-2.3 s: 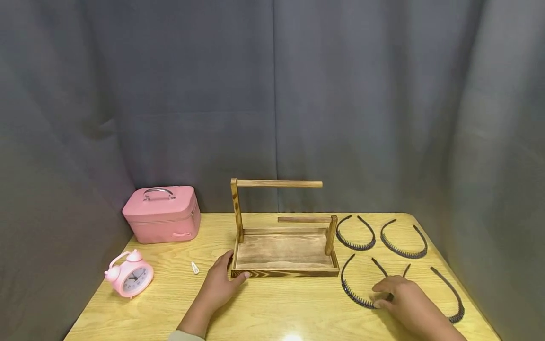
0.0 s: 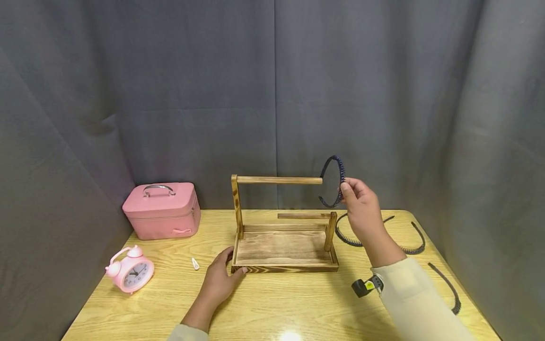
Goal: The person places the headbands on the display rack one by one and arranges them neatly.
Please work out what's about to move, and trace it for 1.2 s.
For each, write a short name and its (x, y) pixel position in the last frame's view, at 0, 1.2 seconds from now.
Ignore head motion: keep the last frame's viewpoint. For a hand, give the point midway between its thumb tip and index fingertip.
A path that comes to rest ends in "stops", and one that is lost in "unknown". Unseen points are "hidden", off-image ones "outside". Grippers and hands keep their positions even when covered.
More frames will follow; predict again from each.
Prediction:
dark toothed headband: (337, 178) (254, 192)
right hand: (337, 184) (256, 183)

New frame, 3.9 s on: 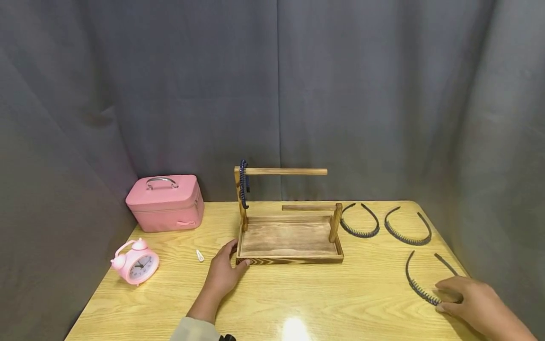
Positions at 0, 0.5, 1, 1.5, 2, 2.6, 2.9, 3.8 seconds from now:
dark toothed headband: (433, 294) (436, 296) (438, 297) (410, 281) (383, 239) (359, 183) (340, 171) (282, 175)
right hand: (426, 289) (434, 297) (440, 303) (407, 285) (382, 242) (358, 186) (340, 170) (285, 169)

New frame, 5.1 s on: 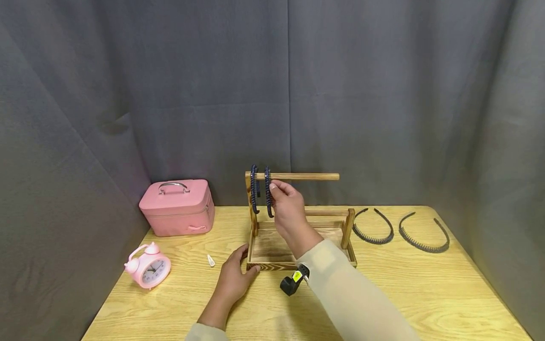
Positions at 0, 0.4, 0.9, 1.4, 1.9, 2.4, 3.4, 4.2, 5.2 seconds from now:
dark toothed headband: (373, 235) (373, 235) (373, 235) (373, 235) (373, 235) (373, 235) (373, 235) (382, 190) (325, 176)
right hand: (271, 183) (267, 181) (266, 180) (274, 184) (338, 232) (387, 237) (376, 236) (379, 194) (327, 173)

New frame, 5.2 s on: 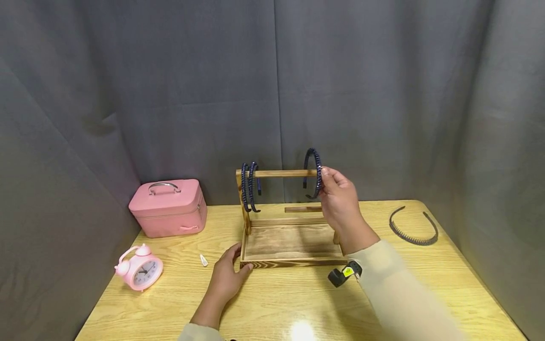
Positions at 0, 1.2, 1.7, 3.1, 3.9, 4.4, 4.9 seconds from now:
dark toothed headband: (315, 172) (262, 186) stops
dark toothed headband: (415, 236) (415, 236) (415, 236) (410, 231) (403, 235) (378, 221) (367, 182)
right hand: (317, 170) (265, 179) (263, 180) (406, 230) (401, 239) (377, 219) (369, 184)

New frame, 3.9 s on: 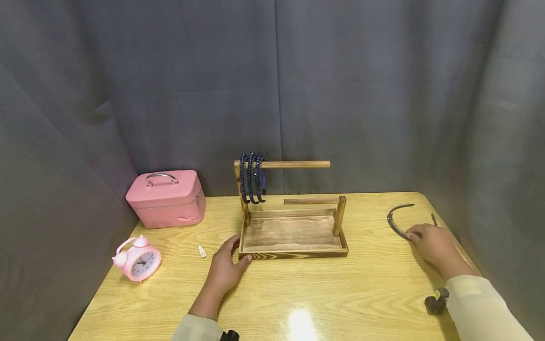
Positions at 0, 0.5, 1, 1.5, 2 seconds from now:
dark toothed headband: (404, 229) (379, 215) (369, 176) (333, 163) (287, 174)
right hand: (400, 232) (377, 212) (370, 177) (335, 157) (292, 165)

